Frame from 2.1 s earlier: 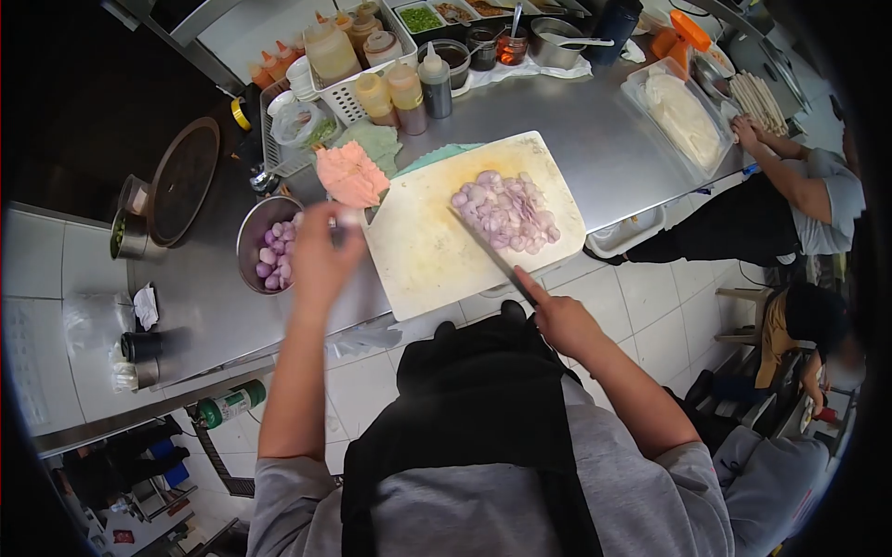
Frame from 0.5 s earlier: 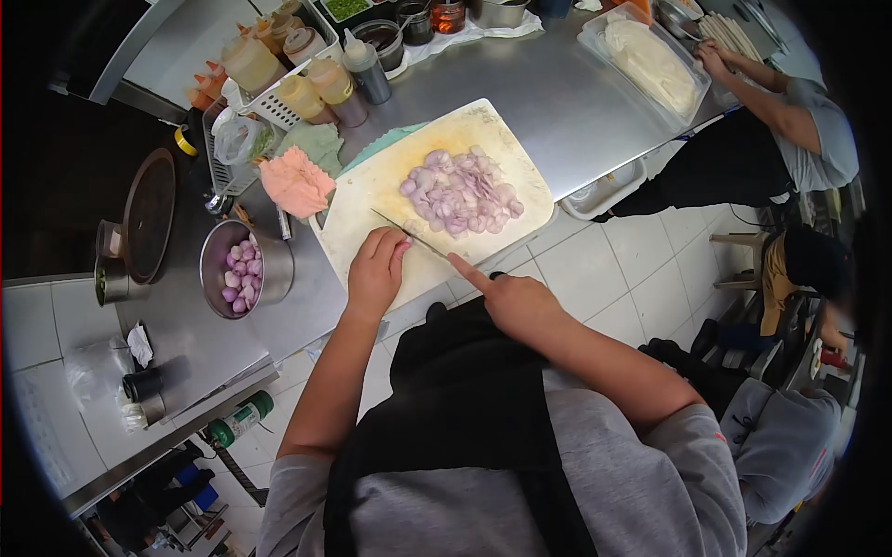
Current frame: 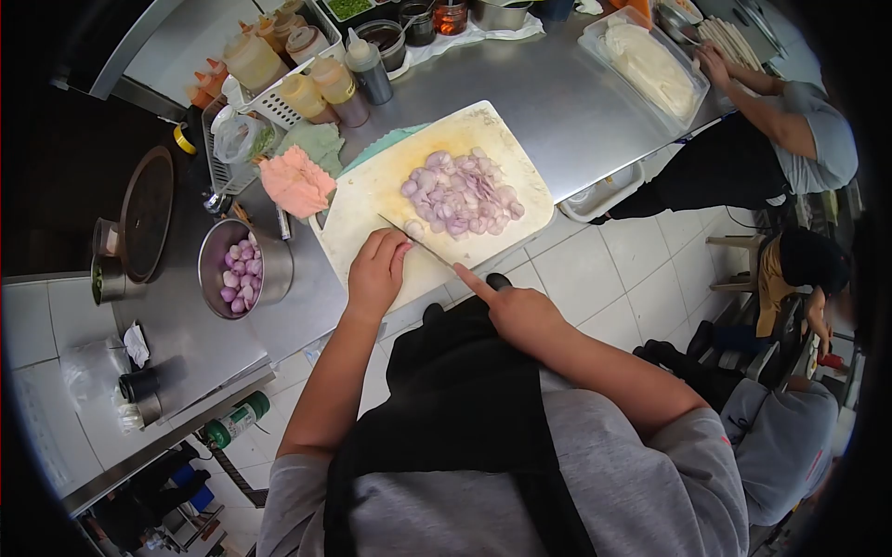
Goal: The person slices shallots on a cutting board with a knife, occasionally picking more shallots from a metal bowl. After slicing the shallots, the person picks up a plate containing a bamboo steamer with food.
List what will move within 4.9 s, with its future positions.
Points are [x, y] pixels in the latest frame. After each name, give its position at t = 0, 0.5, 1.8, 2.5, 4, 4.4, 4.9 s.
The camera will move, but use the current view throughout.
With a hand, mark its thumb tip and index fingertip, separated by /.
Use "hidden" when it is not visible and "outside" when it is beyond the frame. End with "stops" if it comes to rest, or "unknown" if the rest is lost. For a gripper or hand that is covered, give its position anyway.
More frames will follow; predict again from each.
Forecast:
kitchen knife: [436, 255] [432, 253] [429, 256] [419, 252] [419, 256] stops
left hand: [408, 243]/[403, 236] [409, 242]/[405, 236] [390, 250]/[397, 239] unknown
right hand: [502, 311]/[467, 262] [495, 301]/[460, 253] [498, 313]/[459, 264] [487, 305]/[446, 255] [480, 312]/[446, 261] [494, 316]/[455, 268] [482, 312]/[447, 262]

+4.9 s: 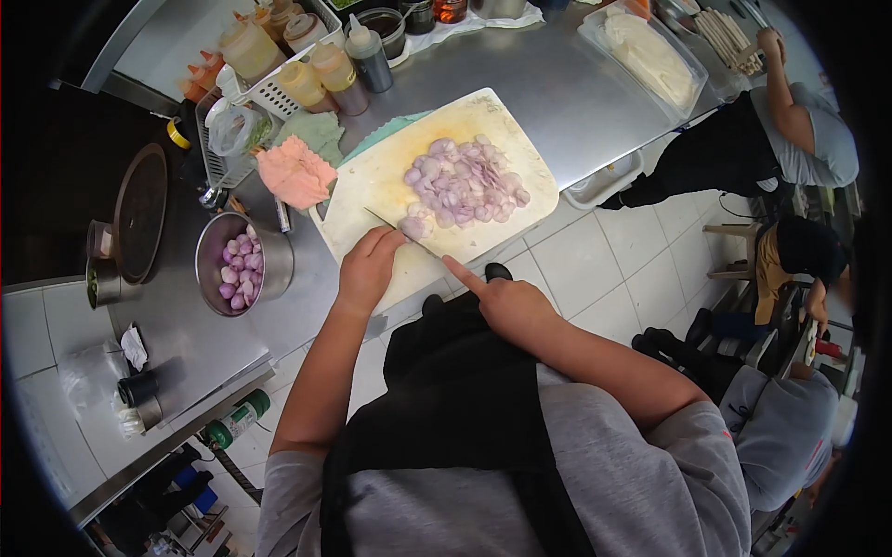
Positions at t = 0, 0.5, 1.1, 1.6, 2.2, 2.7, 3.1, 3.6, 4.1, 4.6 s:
kitchen knife: [424, 248] [424, 248] [426, 250] [416, 244] [427, 266] [452, 237] [449, 241] [442, 242] [446, 250] [440, 245]
peeled shallot: hidden hidden hidden hidden hidden [252, 228] [378, 242] [413, 235] stops
left hand: [393, 241]/[401, 232] [393, 242]/[400, 234] [396, 241]/[398, 233] [395, 241]/[400, 233] [242, 235]/[230, 217] [255, 229]/[247, 223] [379, 251]/[380, 230] [407, 243]/[409, 227] stops
right hand: [490, 300]/[454, 251] [493, 300]/[453, 250] [493, 302]/[455, 252] [485, 296]/[443, 247] [500, 307]/[456, 266] [510, 286]/[476, 237] [508, 295]/[475, 245] [505, 299]/[471, 248] [511, 305]/[477, 256] [509, 301]/[472, 249]

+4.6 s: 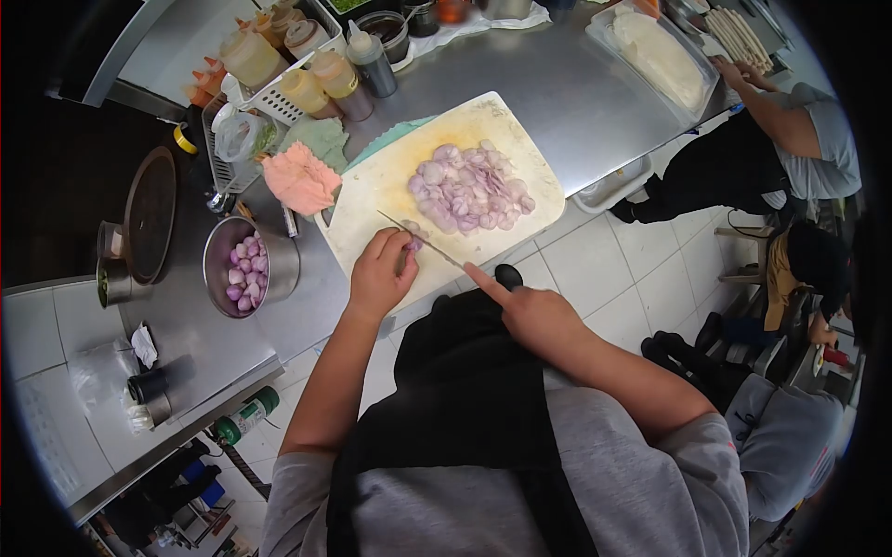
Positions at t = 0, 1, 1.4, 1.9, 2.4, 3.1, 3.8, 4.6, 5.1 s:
kitchen knife: [442, 253] [445, 260] [435, 249] [427, 247] [431, 250] [436, 259] [429, 254] [440, 265] [418, 251]
right hand: [512, 310]/[474, 258] [515, 315]/[475, 265] [497, 299]/[462, 248] [493, 298]/[453, 250] [505, 301]/[463, 254] [507, 308]/[464, 260] [498, 304]/[457, 257] [507, 316]/[465, 265] [484, 301]/[444, 253]

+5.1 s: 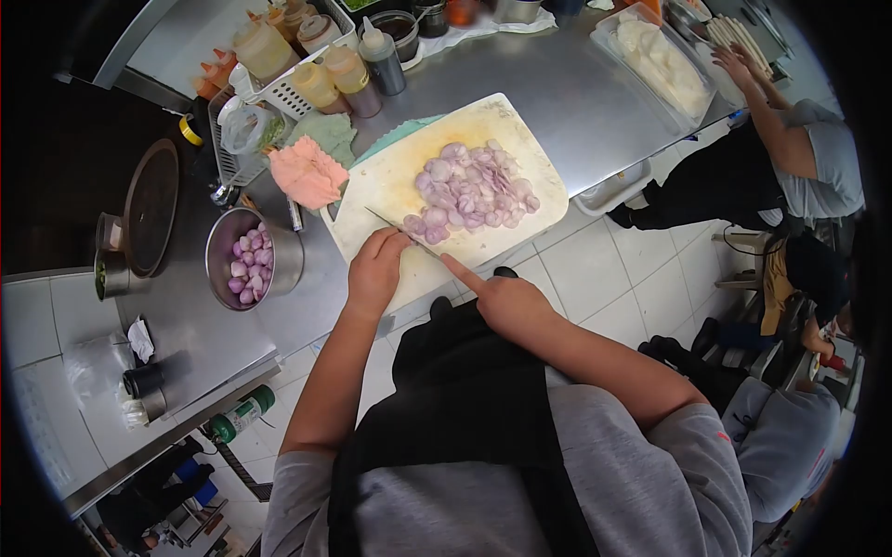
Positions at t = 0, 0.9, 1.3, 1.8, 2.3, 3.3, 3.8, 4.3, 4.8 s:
kitchen knife: [425, 246] [428, 251] [424, 249] [427, 250] [440, 259] [421, 286] [428, 276] [465, 233] [445, 243]
peeled shallot: [408, 242] [403, 242] [403, 242] [406, 242] [409, 243] [411, 269] hidden hidden hidden
left hand: [401, 244]/[405, 235] [397, 246]/[404, 235] [403, 242]/[402, 234] [400, 246]/[406, 237] [398, 250]/[407, 239] [236, 217]/[227, 205] [267, 236]/[265, 224] [269, 240]/[269, 228] [277, 245]/[275, 227]
right hand: [489, 297]/[450, 249] [498, 304]/[458, 256] [488, 295]/[450, 248] [495, 301]/[457, 250] [506, 313]/[467, 261] [499, 318]/[451, 277] [506, 313]/[459, 273] [525, 281]/[491, 234] [504, 288]/[472, 245]

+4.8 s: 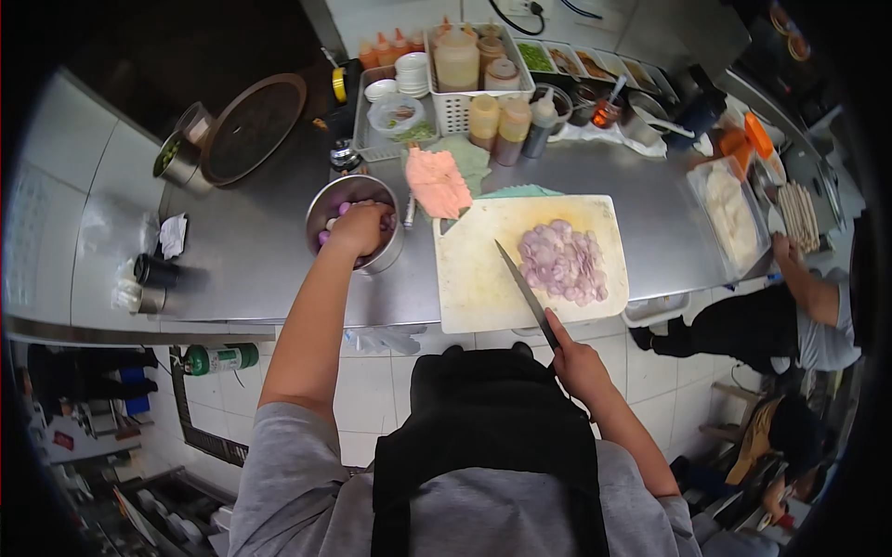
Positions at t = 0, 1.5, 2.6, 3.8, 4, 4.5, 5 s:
peeled shallot: hidden [348, 198] [504, 279] stops
left hand: [384, 228]/[388, 212] [351, 206]/[349, 184] [492, 284]/[505, 274] [489, 279]/[504, 275] [490, 279]/[505, 276] [487, 281]/[505, 276] [497, 279]/[507, 274]
right hand: [559, 351]/[551, 306] [558, 354]/[555, 306] [558, 360]/[546, 311] [558, 376]/[548, 325] [553, 362]/[543, 312] [549, 362]/[541, 312] [542, 356]/[534, 305]

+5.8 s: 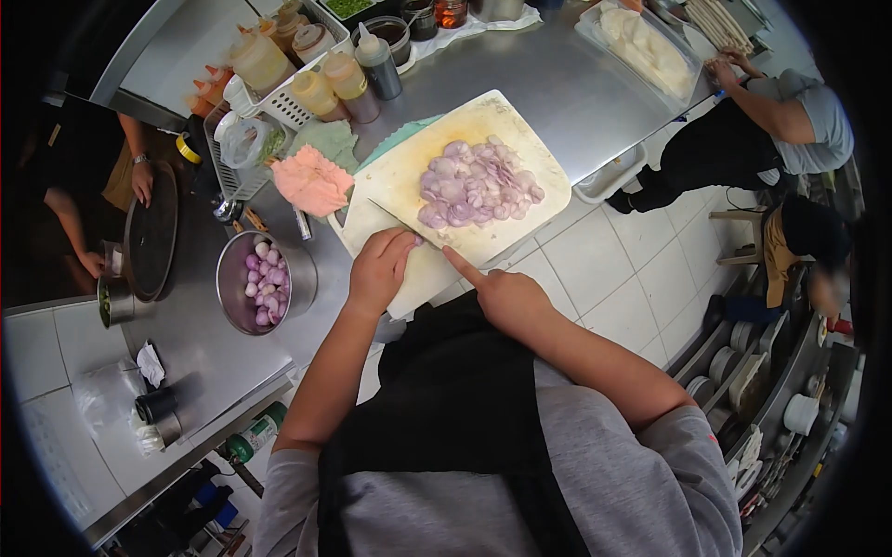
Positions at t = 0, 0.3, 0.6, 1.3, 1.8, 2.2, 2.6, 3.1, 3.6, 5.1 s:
kitchen knife: [426, 238] [443, 251] [439, 252] [426, 244] [432, 251] [428, 249] [443, 261] [433, 255] [443, 261] [425, 260]
peeled shallot: [415, 240] [416, 240] [415, 240] [412, 242] [410, 240] [410, 241] [408, 241] [407, 243] [395, 240] hidden
left hand: [410, 244]/[412, 233] [407, 245]/[412, 233] [408, 244]/[411, 231] [405, 246]/[410, 233] [404, 246]/[410, 234] [404, 245]/[409, 234] [404, 245]/[407, 235] [402, 246]/[407, 237] [397, 254]/[386, 234] [405, 256]/[403, 247]
right hand: [490, 291]/[450, 244] [507, 305]/[468, 259] [504, 308]/[466, 259] [489, 297]/[450, 249] [498, 305]/[461, 257] [490, 301]/[454, 253] [508, 317]/[470, 267] [498, 311]/[461, 262] [506, 313]/[471, 263] [490, 320]/[453, 271]

